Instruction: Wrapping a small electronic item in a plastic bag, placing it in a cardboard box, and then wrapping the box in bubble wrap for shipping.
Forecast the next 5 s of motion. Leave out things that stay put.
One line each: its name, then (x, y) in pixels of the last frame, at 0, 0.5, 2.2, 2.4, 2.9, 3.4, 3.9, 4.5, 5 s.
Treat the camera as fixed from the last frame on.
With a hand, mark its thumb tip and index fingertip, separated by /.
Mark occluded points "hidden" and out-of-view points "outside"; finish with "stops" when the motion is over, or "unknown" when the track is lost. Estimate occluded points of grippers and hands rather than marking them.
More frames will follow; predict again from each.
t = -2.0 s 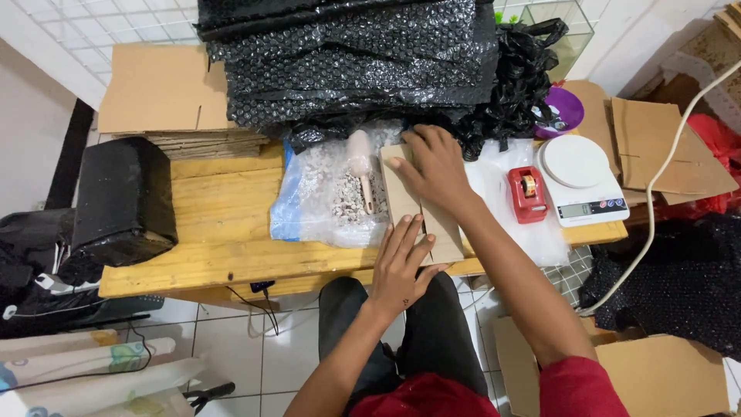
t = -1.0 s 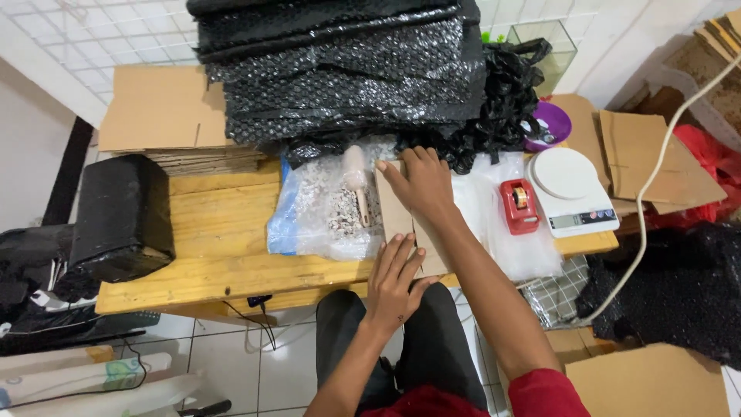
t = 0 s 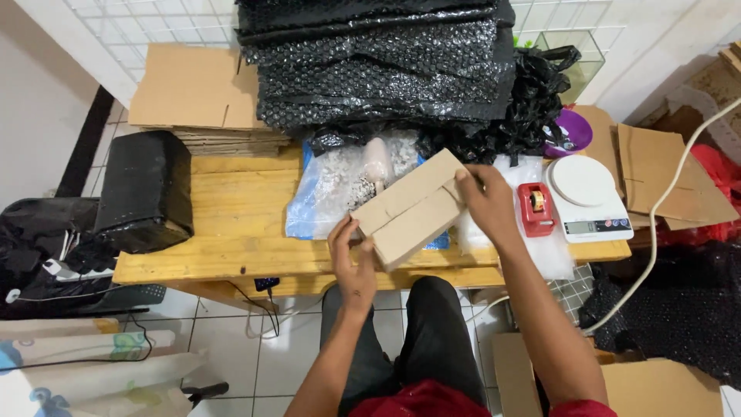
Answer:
small cardboard box: (410, 210) (406, 218) (406, 221) (406, 219) (424, 238) stops
black bubble wrap sheet: hidden hidden hidden (417, 54) (405, 194) (404, 199) (394, 205) (396, 208) (393, 188)
left hand: (371, 241)/(357, 221) (369, 224)/(356, 198) (371, 231)/(360, 205) (373, 231)/(364, 208) (383, 206)/(394, 215) (381, 216)/(396, 221) (388, 230)/(397, 230) (393, 227)/(402, 229) (387, 235)/(389, 236)
right hand: (459, 172)/(461, 168) (450, 209)/(461, 200) unknown

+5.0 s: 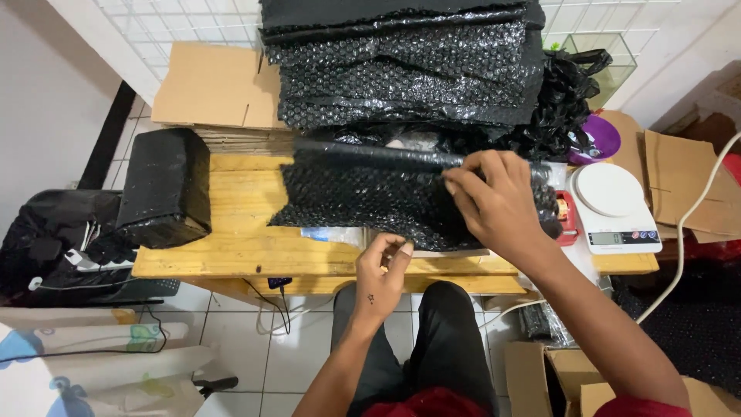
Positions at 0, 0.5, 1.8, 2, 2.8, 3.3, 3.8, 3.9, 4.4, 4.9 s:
black bubble wrap sheet: (415, 197) (422, 198) (427, 202) (425, 204) (427, 206) (428, 206) (427, 205) (427, 204) (427, 206) (426, 216)
left hand: (407, 245)/(407, 245) (418, 250)/(415, 244) (416, 221)/(410, 224) (415, 221)/(408, 227) (416, 225)/(412, 226) (416, 226)/(413, 229) (417, 226)/(414, 229) (418, 227)/(415, 231) (419, 232)/(415, 233) (421, 256)/(414, 258)
right hand: (452, 181)/(447, 177) (417, 240)/(417, 237) (479, 286)/(473, 287) (493, 299)/(489, 298) (500, 281)/(497, 282) (500, 278)/(496, 284) (508, 281)/(502, 287) (508, 283)/(500, 289) (488, 282)/(486, 281) (490, 297)/(484, 298)

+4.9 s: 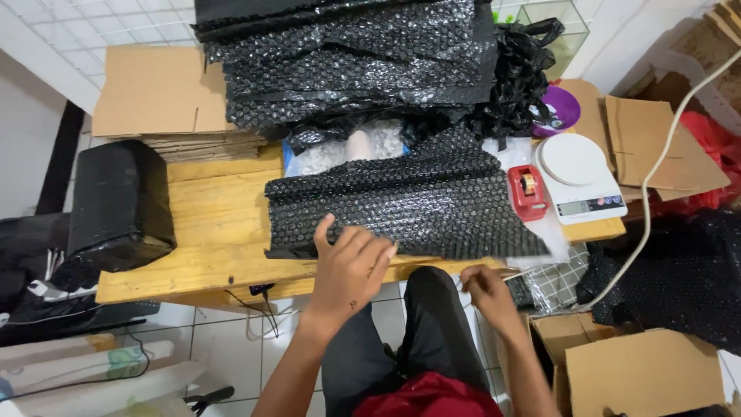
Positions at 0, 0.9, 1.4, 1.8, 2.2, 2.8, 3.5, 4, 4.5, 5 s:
black bubble wrap sheet: (396, 206) (398, 219) (395, 185) (391, 156) (381, 175) (391, 192) (374, 140) stops
left hand: (395, 248)/(389, 250) (398, 277)/(392, 278) (397, 278)/(391, 280) (398, 276)/(391, 278) (390, 268)/(386, 260) (278, 125)/(272, 116) (238, 48)/(228, 44) (364, 90)/(362, 53) (373, 95)/(361, 43) (374, 94)/(358, 41)
right hand: (472, 278)/(466, 280) (429, 152)/(414, 136) (437, 56)/(442, 57) outside (417, 37)/(426, 18) (416, 65)/(423, 51) (426, 2)/outside outside (444, 269)/(430, 272) (441, 276)/(444, 271)

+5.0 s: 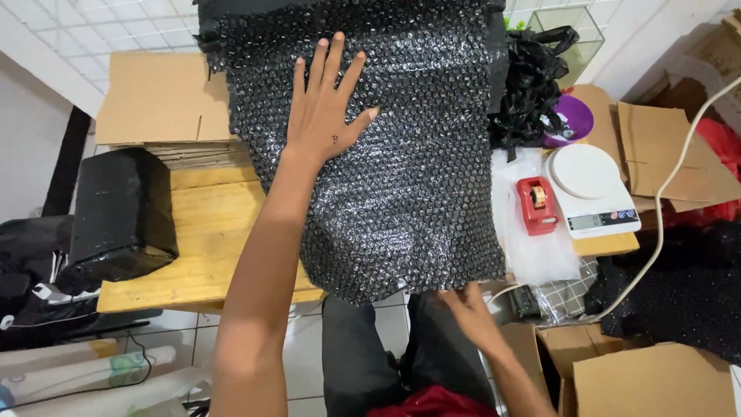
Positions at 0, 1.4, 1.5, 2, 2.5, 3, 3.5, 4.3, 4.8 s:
small cardboard box: hidden hidden hidden (453, 322) (452, 349) (423, 216) (414, 203) (406, 199) (405, 200)
black bubble wrap sheet: (382, 151) (376, 151) (377, 152) (382, 153) (384, 161) stops
left hand: (377, 104)/(360, 49) (376, 105)/(357, 50) (376, 105)/(357, 50) (379, 106)/(358, 50) (387, 126)/(372, 73) (370, 134)/(379, 98) (343, 136)/(368, 114) (354, 256)/(349, 245) (353, 252)/(348, 245)
right hand: (445, 288)/(447, 283) (465, 280)/(464, 277) (465, 281)/(468, 272) (502, 322)/(508, 301) (516, 340)/(495, 306) (472, 233)/(476, 205) (457, 222)/(467, 229) (454, 212)/(456, 222) (449, 216)/(455, 219)

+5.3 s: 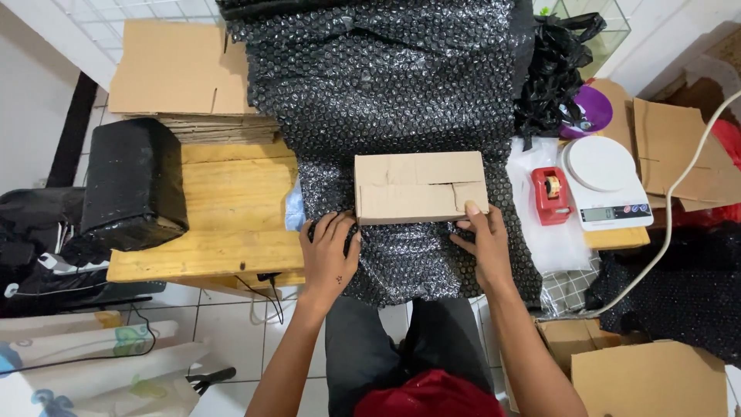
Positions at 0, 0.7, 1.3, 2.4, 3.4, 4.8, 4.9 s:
black bubble wrap sheet: (398, 148) (394, 148) (395, 150) (397, 130) stops
left hand: (357, 233)/(353, 223) (374, 239)/(374, 208) (392, 228)/(392, 204) (358, 219)/(359, 212) (322, 232)/(321, 221) (399, 193)/(382, 192) (400, 193)/(383, 193)
right hand: (468, 202)/(469, 203) (468, 206)/(473, 201) (447, 288)/(435, 276) (449, 197)/(451, 195) (453, 193)/(475, 186) (447, 182)/(461, 181) (446, 183)/(462, 181)

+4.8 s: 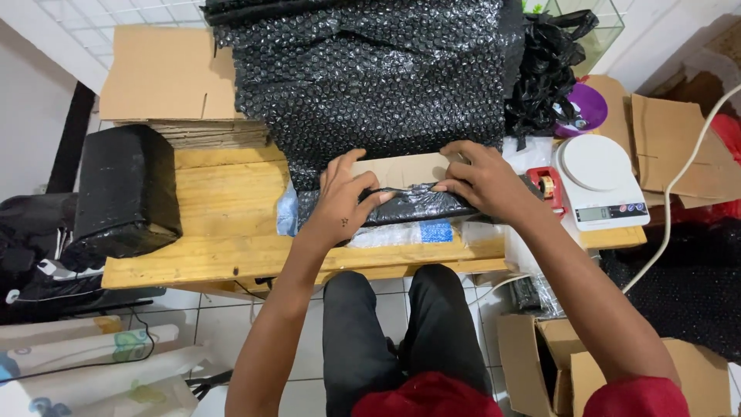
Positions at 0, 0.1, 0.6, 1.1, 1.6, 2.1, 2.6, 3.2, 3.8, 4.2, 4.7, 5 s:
black bubble wrap sheet: (388, 130) (388, 130) (393, 136) (394, 145) (396, 155) (403, 167) (405, 180) stops
left hand: (390, 196)/(373, 194) (391, 195)/(374, 196) (390, 190)/(371, 190) (387, 185)/(371, 187) (386, 180)/(370, 184) (387, 177)/(373, 181) (390, 178)/(375, 182) (391, 185)/(376, 181) (390, 180)/(373, 181) (390, 179)/(371, 177) (382, 165)/(365, 175) (379, 163)/(363, 174)
right hand: (438, 185)/(453, 183) (437, 185)/(454, 183) (438, 184)/(457, 180) (437, 177)/(457, 174) (435, 169)/(452, 170) (440, 166)/(456, 169) (440, 169)/(455, 170) (439, 171)/(454, 173) (438, 165)/(454, 168) stops

